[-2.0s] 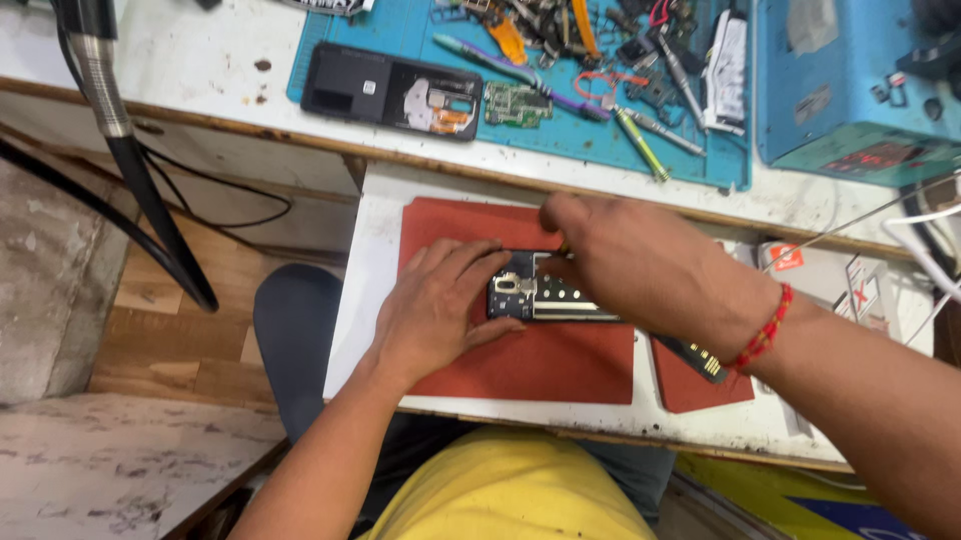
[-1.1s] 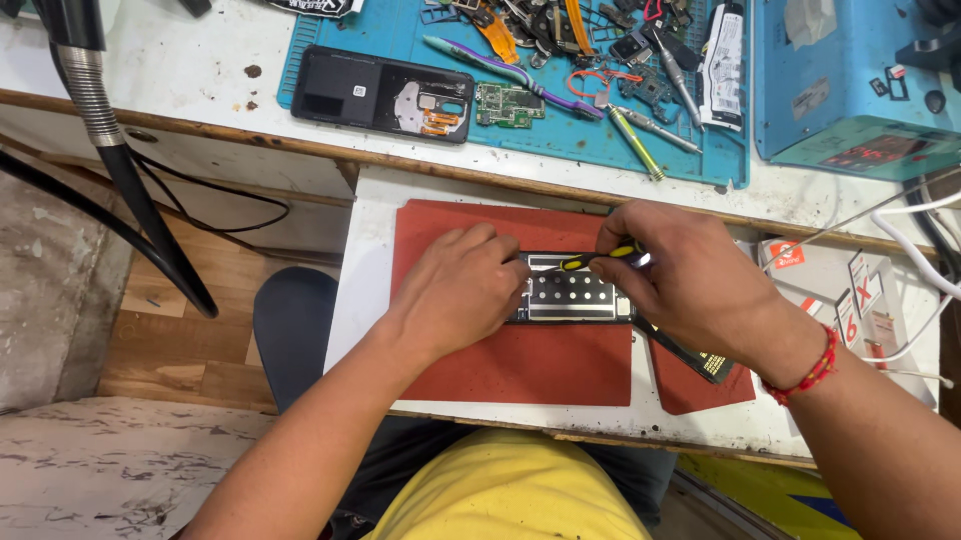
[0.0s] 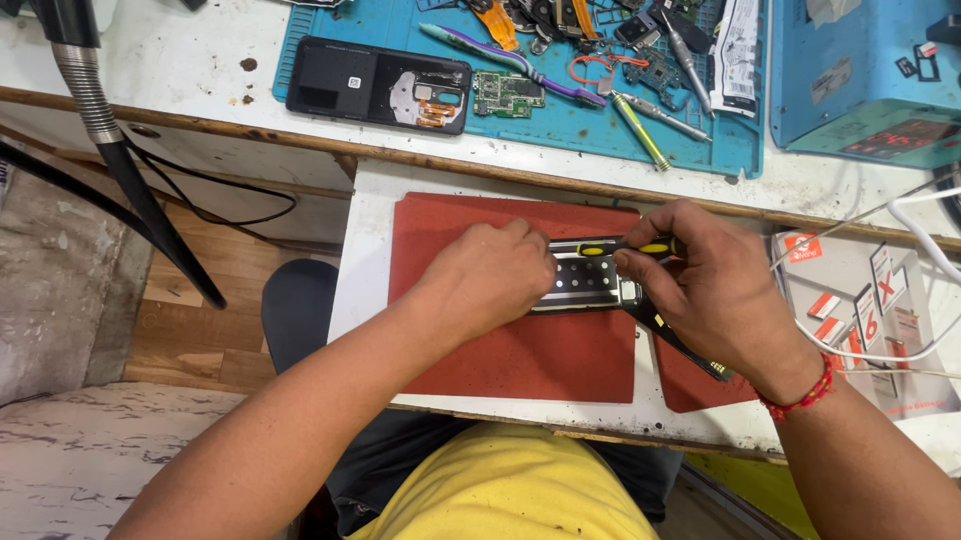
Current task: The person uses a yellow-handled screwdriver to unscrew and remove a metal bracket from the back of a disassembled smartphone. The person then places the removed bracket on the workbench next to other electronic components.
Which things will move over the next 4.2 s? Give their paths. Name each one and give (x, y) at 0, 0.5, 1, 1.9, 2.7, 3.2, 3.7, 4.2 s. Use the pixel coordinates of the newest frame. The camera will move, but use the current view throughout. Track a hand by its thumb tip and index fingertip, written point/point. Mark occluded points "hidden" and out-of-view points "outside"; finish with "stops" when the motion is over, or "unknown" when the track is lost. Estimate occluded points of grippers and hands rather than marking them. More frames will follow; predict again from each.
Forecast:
yellow and black screwdriver: (619, 249) (609, 282) (584, 298) (538, 295) (546, 293) (553, 283) (555, 273) (533, 285)
left hand: (527, 271)/(524, 271) (509, 289)/(505, 274) (512, 325)/(494, 259) (509, 331)/(495, 247) (506, 323)/(497, 257) (505, 323)/(495, 257) (505, 320)/(491, 261) (504, 319)/(492, 264)
right hand: (624, 259)/(639, 243) (616, 290)/(630, 274) (590, 309)/(599, 295) (551, 295)/(543, 275) (551, 299)/(545, 281) (569, 292)/(569, 277) (567, 283)/(567, 258) (538, 301)/(567, 284)

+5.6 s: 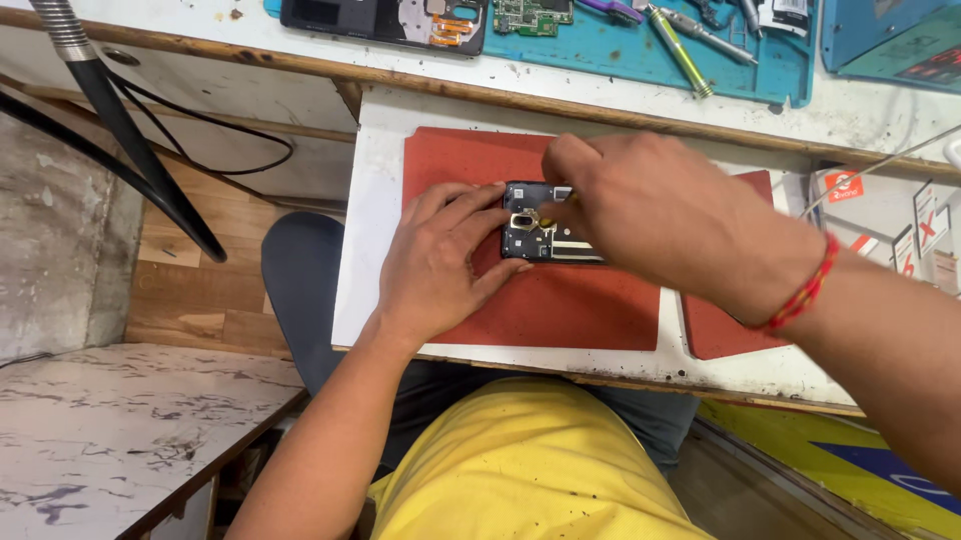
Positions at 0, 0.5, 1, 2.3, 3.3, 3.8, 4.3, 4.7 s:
yellow and black screwdriver: (550, 219) (542, 212) (547, 218) (564, 218) (544, 225) (539, 218) (528, 224) (528, 230)
left hand: (522, 269)/(505, 216) (519, 268)/(501, 210) (520, 273)/(506, 204) (513, 269)/(497, 216) (374, 256)/(361, 241) (585, 344)/(549, 287) (518, 271)/(496, 232) (516, 274)/(496, 236)
right hand: (557, 219)/(578, 184) (550, 217)/(574, 182) (560, 218)/(548, 201) (568, 231)/(572, 211) (554, 236)/(572, 217) (556, 228)/(573, 209) (565, 236)/(547, 222) (571, 246)/(574, 237)

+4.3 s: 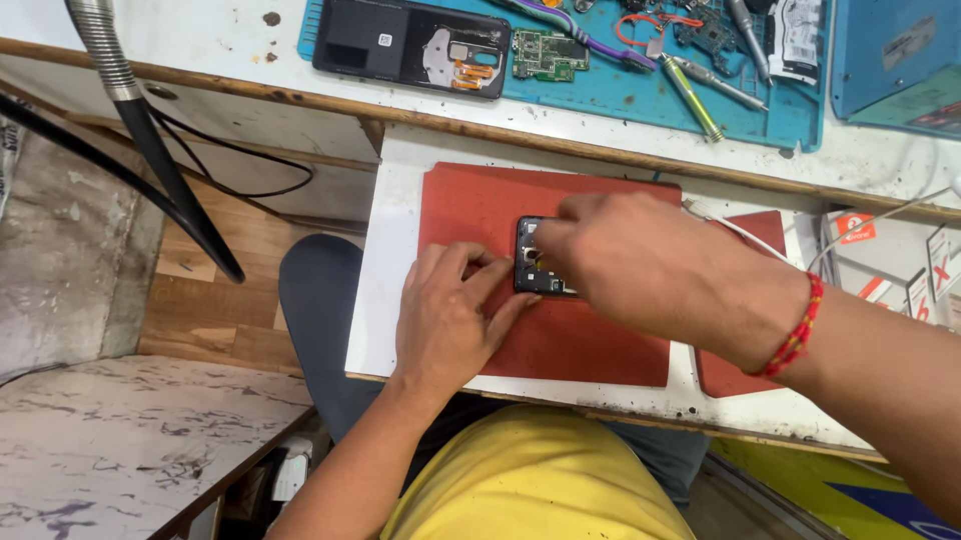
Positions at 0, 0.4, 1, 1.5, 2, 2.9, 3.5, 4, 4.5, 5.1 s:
yellow and black screwdriver: (542, 258) (542, 262) hidden hidden (534, 258) (567, 229) (536, 235) stops
left hand: (531, 302)/(510, 263) (529, 305)/(510, 267) (532, 277)/(533, 253) (535, 280)/(542, 238) (527, 306)/(511, 257) stops
right hand: (578, 271)/(560, 256) (584, 279)/(587, 270) (483, 316)/(489, 179) (492, 303)/(504, 167) (556, 261)/(536, 247) (569, 238)/(578, 220) (542, 241)/(585, 211) (559, 245)/(552, 230) (556, 248)/(547, 232) (543, 250)/(533, 239)

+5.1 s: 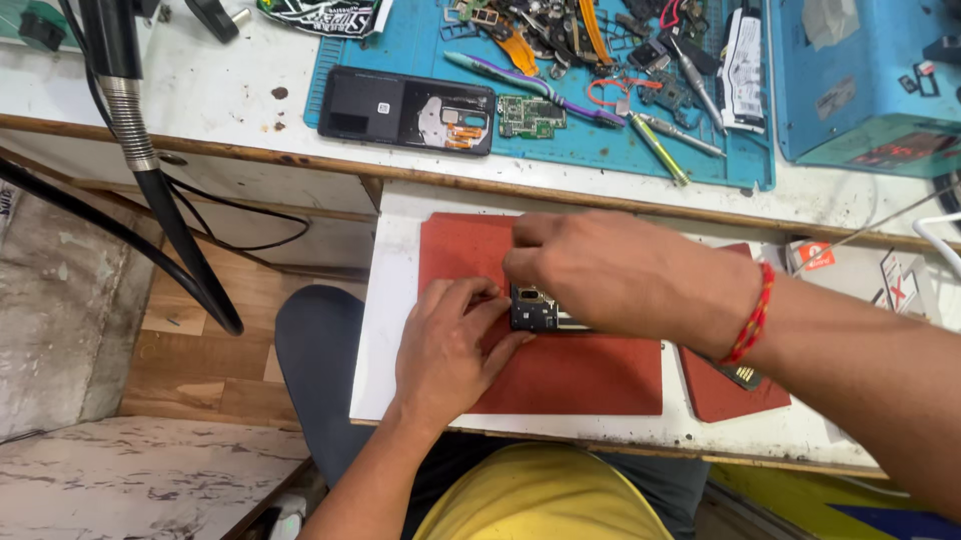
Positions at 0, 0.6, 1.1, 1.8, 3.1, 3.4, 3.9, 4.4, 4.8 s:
yellow and black screwdriver: (529, 277) (528, 271) (565, 273) (611, 276) (629, 325) (647, 287) (584, 260) hidden hidden
left hand: (523, 334)/(506, 300) (526, 335)/(509, 300) (510, 306)/(510, 292) (506, 290)/(510, 288) (404, 120)/(410, 110) (429, 137)/(420, 127) (522, 289)/(512, 263) (522, 287)/(512, 266) (503, 270)/(515, 216)
right hand: (540, 288)/(531, 277) (550, 267)/(536, 248) (527, 284)/(539, 254) (613, 287)/(628, 263) (639, 337)/(656, 331) (657, 298)/(674, 299) (577, 261)/(593, 254) (551, 255)/(587, 256) (542, 252)/(518, 246)

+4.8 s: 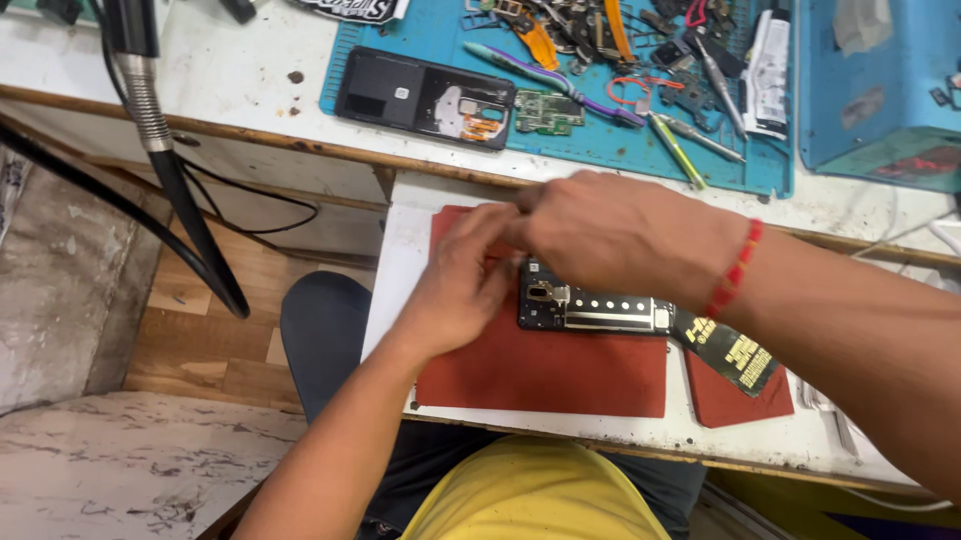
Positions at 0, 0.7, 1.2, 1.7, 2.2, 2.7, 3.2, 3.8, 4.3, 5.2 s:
yellow and black screwdriver: hidden hidden hidden (541, 243) (538, 246) (536, 249) (590, 232) (637, 258) (634, 262) (671, 268)
left hand: (507, 265)/(522, 211) (542, 235)/(534, 230) (533, 244)/(527, 232) (528, 287)/(509, 250) (521, 275)/(508, 257) (518, 273)/(510, 252) (525, 259)/(519, 247) (443, 113)/(427, 114) (535, 245)/(534, 229) (534, 257)/(540, 258)
right hand: (548, 249)/(524, 242) (499, 247)/(491, 163) (498, 255)/(486, 166) (539, 242)/(560, 231) (535, 246)/(536, 202) (551, 242)/(526, 227) (600, 245)/(595, 221) (639, 260)/(649, 256) (641, 263)/(651, 259) (681, 270)/(689, 267)

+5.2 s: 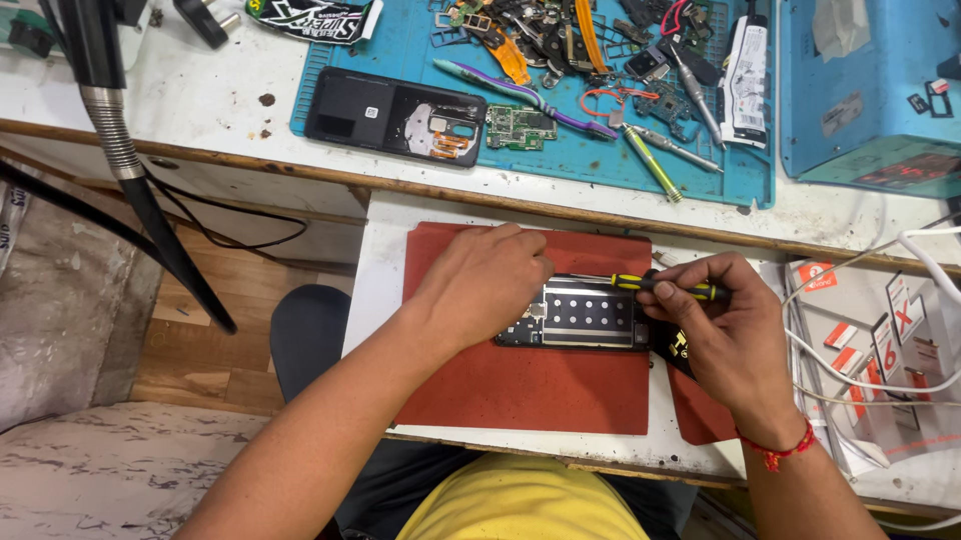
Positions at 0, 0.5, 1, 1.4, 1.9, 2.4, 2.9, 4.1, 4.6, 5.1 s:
yellow and black screwdriver: (658, 285) (668, 299) (648, 312) (636, 321) (647, 320) (642, 329) (643, 330) (614, 315) (613, 309) (665, 283)
left hand: (518, 276)/(524, 276) (530, 275)/(530, 270) (536, 279)/(533, 261) (413, 141)/(402, 134) (430, 165)/(417, 154) (526, 327)/(520, 334) (542, 336)/(534, 337) (378, 110)/(369, 105) (523, 356)/(518, 267) (526, 361)/(522, 269)
right hand: (667, 287)/(675, 283) (678, 301)/(687, 298) (659, 316)/(671, 314) (645, 327)/(659, 326) (649, 329)/(666, 323) (640, 334)/(660, 329) (640, 338)/(663, 333) (609, 322)/(631, 319) (608, 315)/(626, 309) (671, 295)/(670, 284)

